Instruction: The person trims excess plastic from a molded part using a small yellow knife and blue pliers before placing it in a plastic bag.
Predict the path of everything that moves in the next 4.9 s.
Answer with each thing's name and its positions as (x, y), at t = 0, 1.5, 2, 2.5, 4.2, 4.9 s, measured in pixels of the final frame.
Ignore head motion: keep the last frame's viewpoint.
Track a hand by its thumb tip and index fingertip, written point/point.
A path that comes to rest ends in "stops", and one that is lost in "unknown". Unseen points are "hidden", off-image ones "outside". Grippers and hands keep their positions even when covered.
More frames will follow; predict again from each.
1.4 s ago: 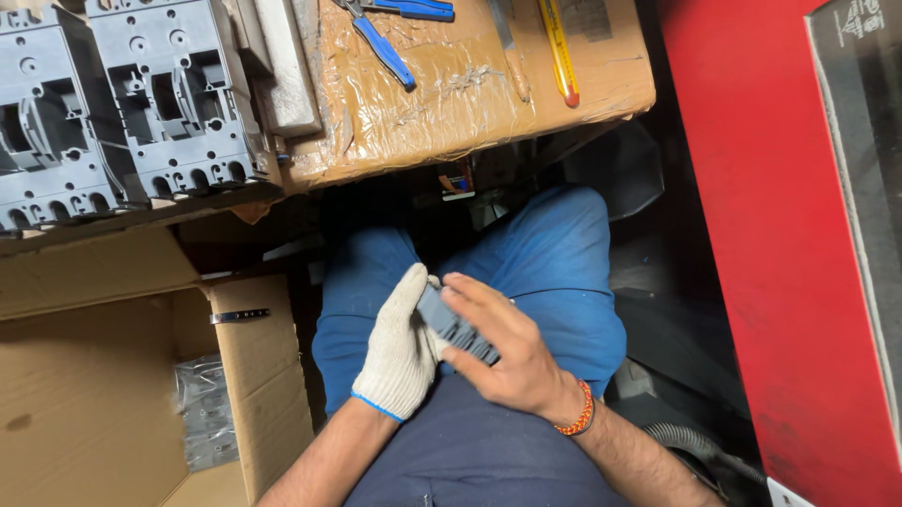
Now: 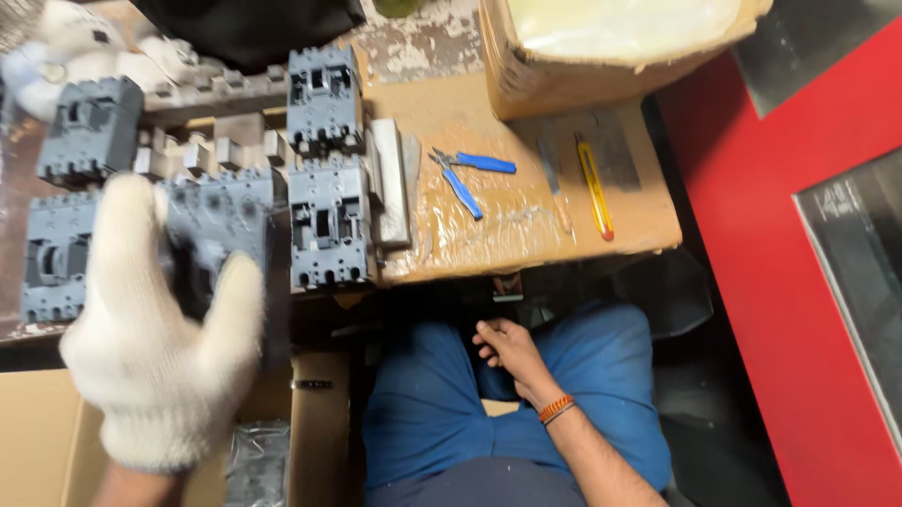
grey molded plastic housing: (211, 239) hidden (252, 102) stops
right hand: (481, 327)/(476, 333) (473, 334)/(473, 341) (472, 334)/(473, 343) (470, 334)/(473, 342) (596, 126)/(605, 127) unknown

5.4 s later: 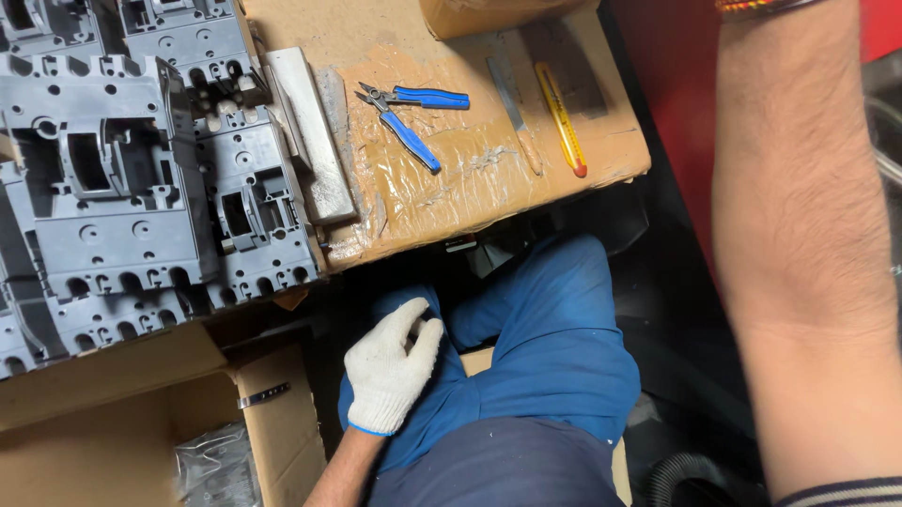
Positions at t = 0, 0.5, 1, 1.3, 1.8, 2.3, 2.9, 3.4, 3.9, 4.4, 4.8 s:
clear plastic bag: hidden (744, 94) (516, 356) (523, 380) (527, 386) (509, 390) (495, 354) (486, 341) (481, 329) (475, 321) (452, 331)
left hand: (434, 324)/(424, 302) (439, 338)/(422, 315) (485, 352)/(486, 321) (478, 363)/(488, 340) (508, 388)/(506, 386) (507, 393)/(491, 413) (526, 391)/(491, 407) (476, 351)/(479, 340) (485, 348)/(486, 335) (483, 353)/(492, 342) (426, 337)/(428, 323)

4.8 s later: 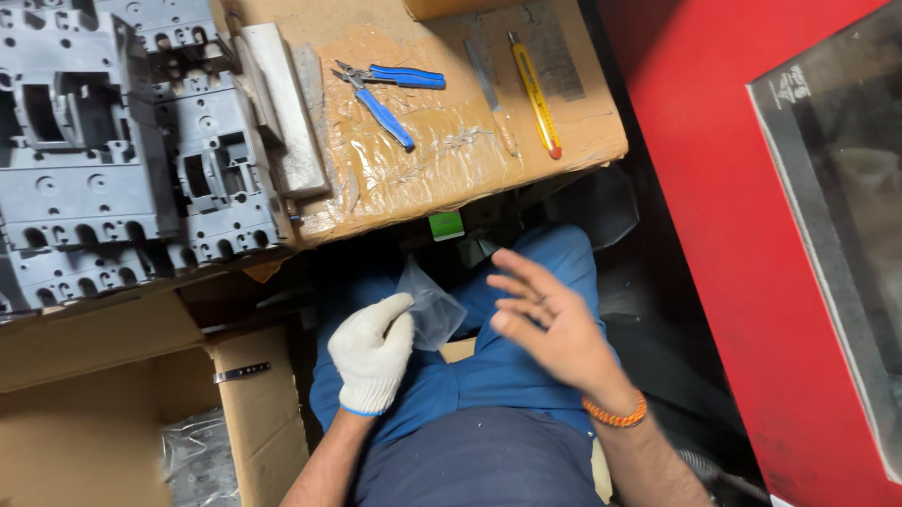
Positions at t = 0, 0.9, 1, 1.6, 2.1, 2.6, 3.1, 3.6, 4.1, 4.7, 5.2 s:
grey molded plastic housing: (73, 134) (49, 137) (20, 134) (412, 367) (499, 327) (492, 321) (503, 330) (500, 348) (465, 349) (368, 403) (267, 460)
clear plastic bag: (430, 307) (439, 316) (437, 317) (440, 292) (449, 317) (455, 294) (491, 312) (487, 329) (454, 319) (372, 382) (288, 448)
left hand: (403, 312)/(406, 298) (401, 310)/(407, 298) (401, 311)/(407, 299) (417, 309)/(419, 293) (430, 307)/(428, 294) (472, 317)/(466, 320) (479, 320)/(483, 313) (464, 343)/(478, 331) (464, 382)/(462, 325) (400, 399)/(388, 368) (274, 474)/(278, 443)
right hand: (495, 324)/(499, 257) (91, 209)/(171, 138) (85, 212)/(160, 131) (454, 382)/(440, 338) (529, 358)/(533, 307) (520, 356)/(527, 307) (519, 348)/(528, 302) (495, 358)/(491, 315) (463, 325)/(462, 282) (446, 343)/(435, 315) (445, 336)/(431, 319)

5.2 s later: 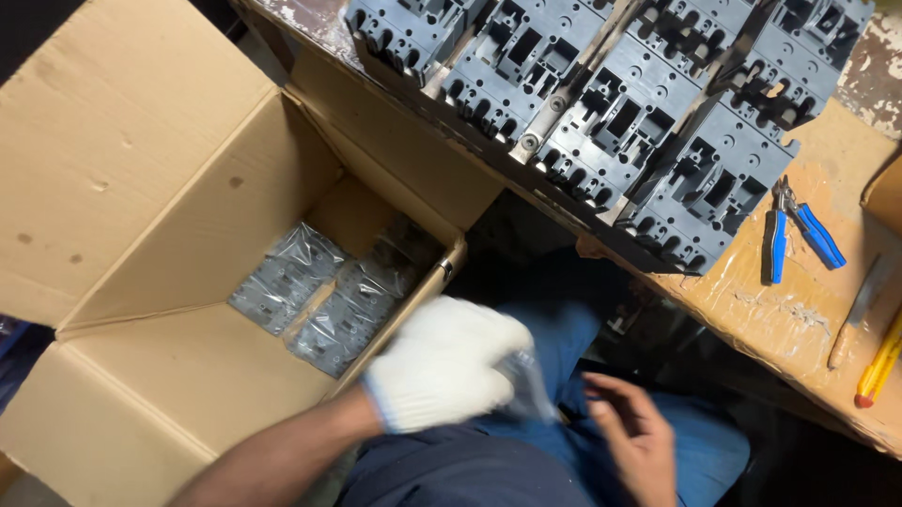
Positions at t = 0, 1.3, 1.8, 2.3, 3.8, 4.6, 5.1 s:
right hand: (596, 407)/(596, 383) (719, 468)/(728, 463) (711, 461)/(722, 455) (711, 459)/(721, 452) (699, 463)/(708, 456) (698, 454)/(705, 450) outside

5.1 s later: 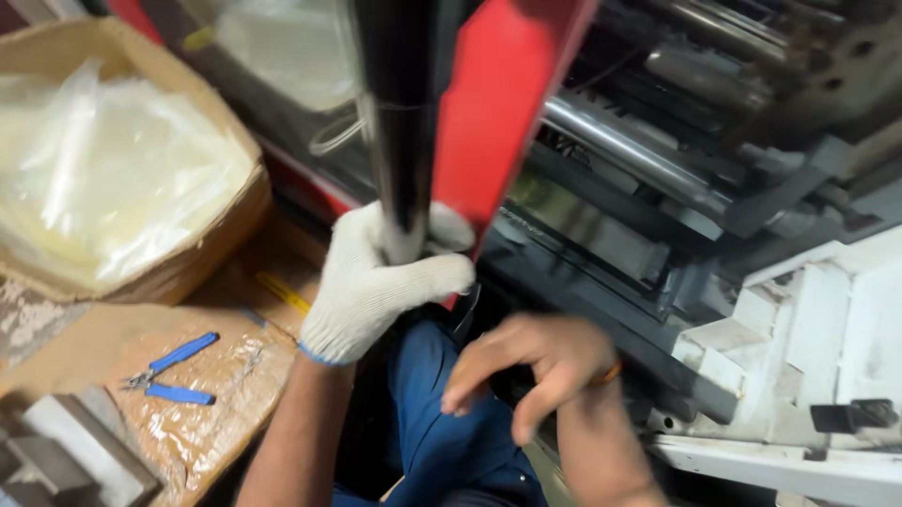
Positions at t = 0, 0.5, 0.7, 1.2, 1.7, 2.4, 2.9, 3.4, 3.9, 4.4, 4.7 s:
red sliding machine door with window: (472, 120) (434, 92) (428, 87) (470, 88) (497, 127) (458, 126) (505, 152) (588, 205) (601, 230) stops
grey molded plastic housing: hidden hidden hidden hidden (669, 199) (410, 451) (420, 456) (460, 455) (454, 456) (453, 423) (454, 428)
left hand: (470, 269)/(463, 236) (471, 223)/(463, 215) (472, 222)/(462, 213) (489, 215)/(481, 216) (470, 302)/(417, 193) (446, 475)/(410, 430) (458, 480)/(418, 433) (497, 492)/(452, 429) (492, 495)/(444, 425) (464, 481)/(403, 407) (446, 478)/(394, 413)
right hand: (527, 432)/(464, 386) outside outside outside (655, 55)/(605, 77) (506, 213)/(441, 228) (608, 270)/(568, 275) (758, 403)/(769, 413) (780, 438)/(823, 450) (495, 346)/(484, 358) (490, 356)/(473, 375)

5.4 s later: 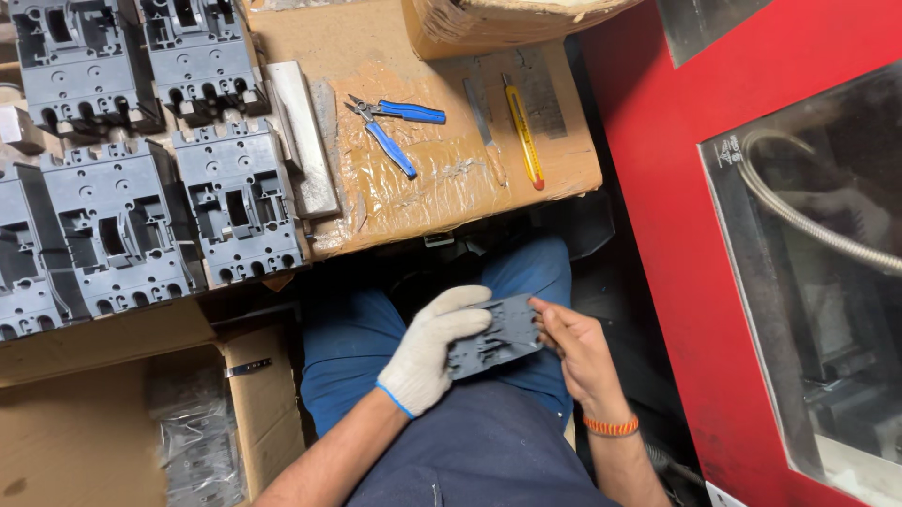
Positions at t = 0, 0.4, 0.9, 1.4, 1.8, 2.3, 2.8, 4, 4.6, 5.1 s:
grey molded plastic housing: (493, 335) (388, 309) (372, 303) stops
left hand: (482, 321)/(488, 295) (368, 295)/(369, 278) (347, 285)/(346, 280) stops
right hand: (548, 312)/(532, 298) (538, 266)/(534, 267) (532, 253)/(537, 264) stops

